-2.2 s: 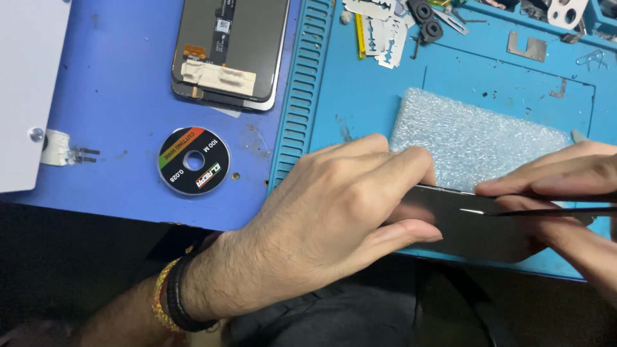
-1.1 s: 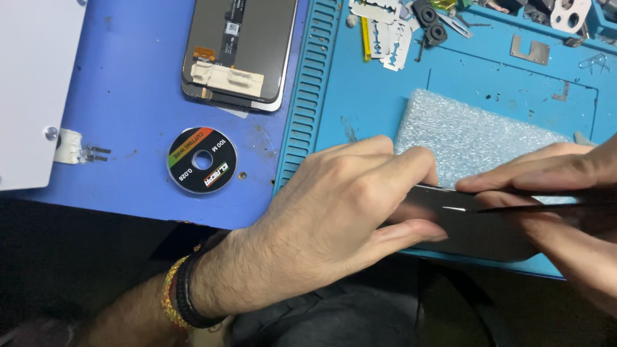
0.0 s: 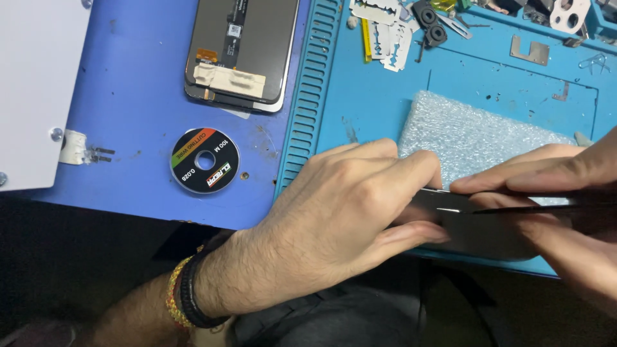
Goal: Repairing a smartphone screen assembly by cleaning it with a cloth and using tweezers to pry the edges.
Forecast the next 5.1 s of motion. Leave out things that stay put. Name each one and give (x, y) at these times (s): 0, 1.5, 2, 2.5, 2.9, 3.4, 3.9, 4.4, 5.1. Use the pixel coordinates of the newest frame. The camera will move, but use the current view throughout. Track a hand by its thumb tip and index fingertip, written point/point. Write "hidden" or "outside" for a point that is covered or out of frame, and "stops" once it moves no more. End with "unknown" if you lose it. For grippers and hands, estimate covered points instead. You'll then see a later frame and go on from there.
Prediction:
black fine-tipped tweezers: (546, 209) (614, 177) (564, 199) (562, 207) (556, 204) (558, 206) (559, 212) (561, 203) (560, 197)
right hand: (489, 203)/(480, 191) (589, 181)/(578, 162) (530, 204)/(565, 179) (523, 198)/(529, 191) (510, 191)/(508, 210) (511, 194)/(508, 217) (517, 205)/(509, 220) (535, 200)/(539, 185) (520, 190)/(516, 199)

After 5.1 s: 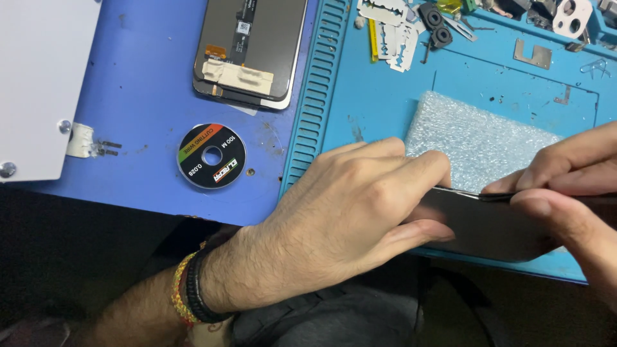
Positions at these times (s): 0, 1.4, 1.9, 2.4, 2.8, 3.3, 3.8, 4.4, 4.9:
black fine-tipped tweezers: (561, 198) (551, 192) (565, 192) (570, 192) (560, 185) (566, 184) (555, 184) (558, 198) (558, 197)
right hand: (522, 190)/(517, 199) (509, 181)/(489, 199) (519, 178)/(494, 198) (524, 172)/(497, 199) (513, 172)/(487, 188) (506, 174)/(493, 192) (510, 174)/(510, 196) (520, 192)/(513, 188) (522, 192)/(501, 193)

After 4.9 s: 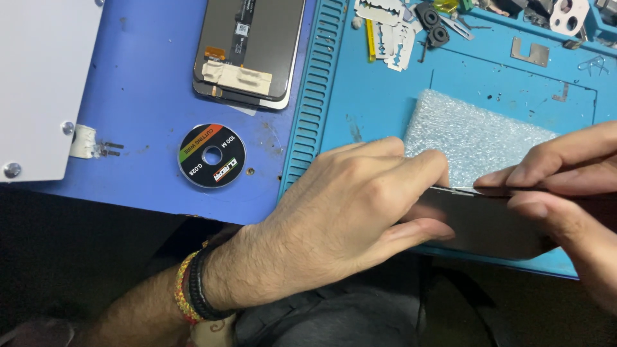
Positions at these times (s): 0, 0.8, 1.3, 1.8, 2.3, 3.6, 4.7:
black smartphone screen panel: (486, 222) (490, 220) (499, 216) (511, 210) (484, 212) (503, 217) (483, 215)
black fine-tipped tweezers: (557, 195) (571, 221) outside outside outside hidden (554, 246)
left hand: (448, 231)/(423, 194) (451, 227)/(427, 192) (455, 229)/(431, 188) (475, 222)/(446, 189) (457, 223)/(436, 194) (452, 226)/(438, 198) (448, 219)/(415, 201)
right hand: (521, 190)/(501, 191) (552, 231)/(596, 241) unknown

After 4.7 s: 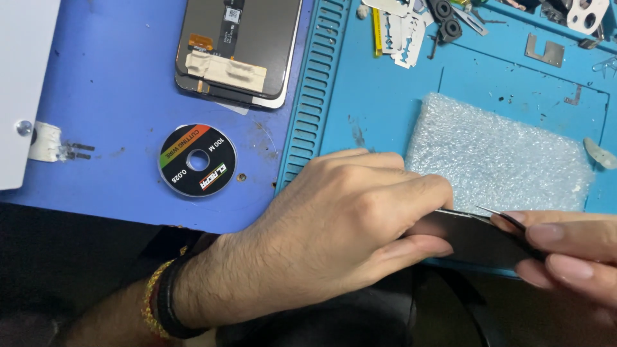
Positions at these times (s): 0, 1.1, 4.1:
black fine-tipped tweezers: (553, 262) (569, 225) hidden
right hand: (522, 245)/(480, 229) (545, 219)/(538, 202) unknown

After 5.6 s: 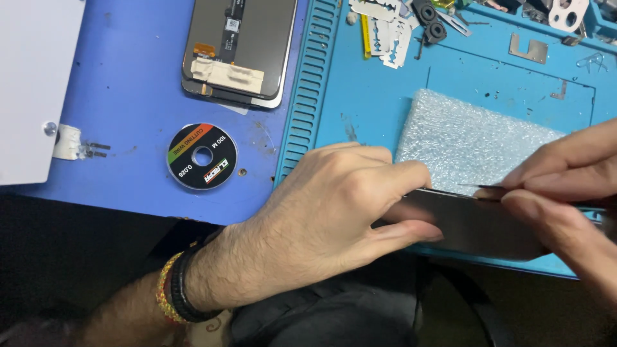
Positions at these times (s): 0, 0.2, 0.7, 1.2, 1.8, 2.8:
black smartphone screen panel: (476, 223) (477, 223) (474, 223) (475, 225) (464, 225) (459, 226)
black fine-tipped tweezers: (557, 199) (541, 198) (532, 199) (531, 201) (531, 201) (540, 200)
left hand: (431, 231)/(401, 203) (432, 232)/(393, 208) (435, 231)/(379, 212) (440, 235)/(380, 213) (411, 231)/(372, 215) (413, 233)/(365, 218)
right hand: (522, 196)/(508, 183) (510, 201)/(491, 190) (483, 203)/(482, 192) (499, 203)/(494, 192) (507, 212)/(536, 191) (523, 197)/(521, 188)

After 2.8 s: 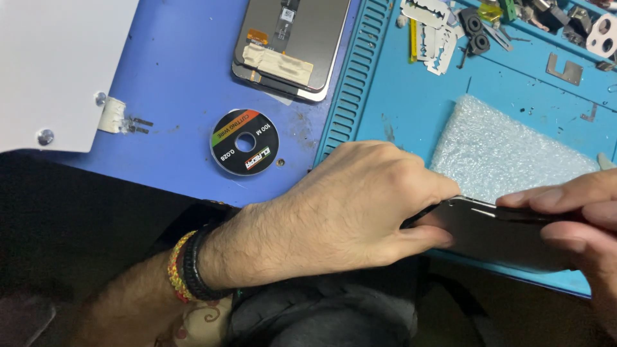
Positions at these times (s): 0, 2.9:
black smartphone screen panel: (503, 234) (533, 225)
black fine-tipped tweezers: (569, 217) outside
left hand: (451, 238)/(405, 219) (463, 230)/(451, 204)
right hand: (553, 213)/(550, 205) outside

